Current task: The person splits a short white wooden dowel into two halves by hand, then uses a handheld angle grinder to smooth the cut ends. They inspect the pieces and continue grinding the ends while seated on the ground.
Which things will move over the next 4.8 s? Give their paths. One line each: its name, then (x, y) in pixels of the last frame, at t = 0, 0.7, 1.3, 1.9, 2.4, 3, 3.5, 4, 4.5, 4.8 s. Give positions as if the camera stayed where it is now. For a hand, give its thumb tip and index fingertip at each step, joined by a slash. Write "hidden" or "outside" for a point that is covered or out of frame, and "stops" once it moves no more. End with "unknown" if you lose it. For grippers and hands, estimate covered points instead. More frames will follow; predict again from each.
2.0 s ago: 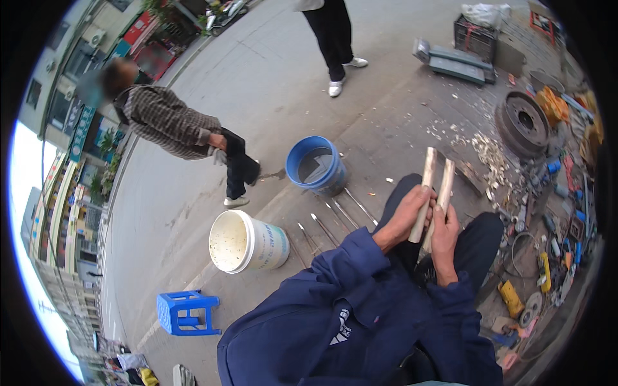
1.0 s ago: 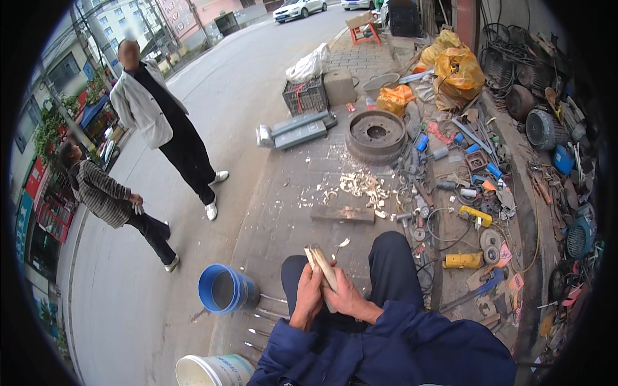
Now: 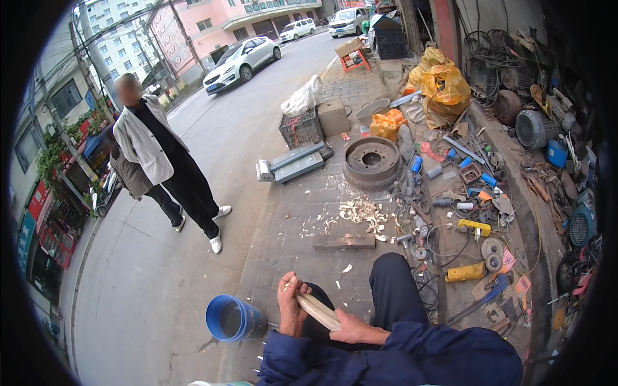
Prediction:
short white wooden dowel: (317, 314) (318, 296) (340, 281) (378, 270) (475, 271) hidden hidden hidden hidden hidden
short white wooden dowel: (323, 308) (323, 291) (349, 277) (384, 272) (485, 271) hidden hidden hidden hidden hidden
left hand: (293, 277)/(294, 276) (330, 292)/(325, 284) (356, 265)/(352, 271) (365, 218)/(370, 235) (362, 228)/(365, 232) (363, 232)/(365, 235) (374, 243)/(376, 246) (367, 241)/(369, 243) (371, 263)/(376, 257) (351, 257)/(361, 253)
right hand: (331, 333)/(337, 318) (332, 324)/(332, 317) (343, 313)/(351, 299) (378, 286)/(371, 285) (460, 311)/(488, 287) unknown

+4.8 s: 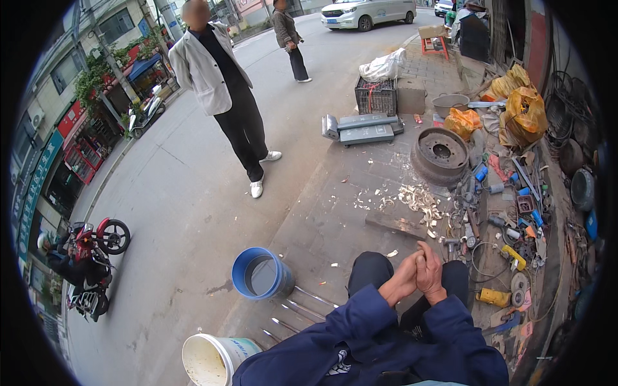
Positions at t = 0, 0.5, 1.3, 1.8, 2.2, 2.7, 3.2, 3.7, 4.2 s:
left hand: (424, 252)/(433, 250) (427, 266)/(425, 265) (421, 266)/(424, 274) (425, 273)/(427, 274) (423, 270)/(427, 271) (446, 285)/(442, 285) (440, 271)/(443, 280) (445, 290)/(442, 291) (442, 289)/(441, 294)
right hand: (423, 251)/(421, 244) (433, 270)/(421, 272) (419, 269)/(413, 279) (415, 278)/(421, 276) (417, 279)/(421, 268) (444, 263)/(434, 272) (437, 276)/(424, 282) (446, 280)/(426, 290) (435, 285)/(419, 291)

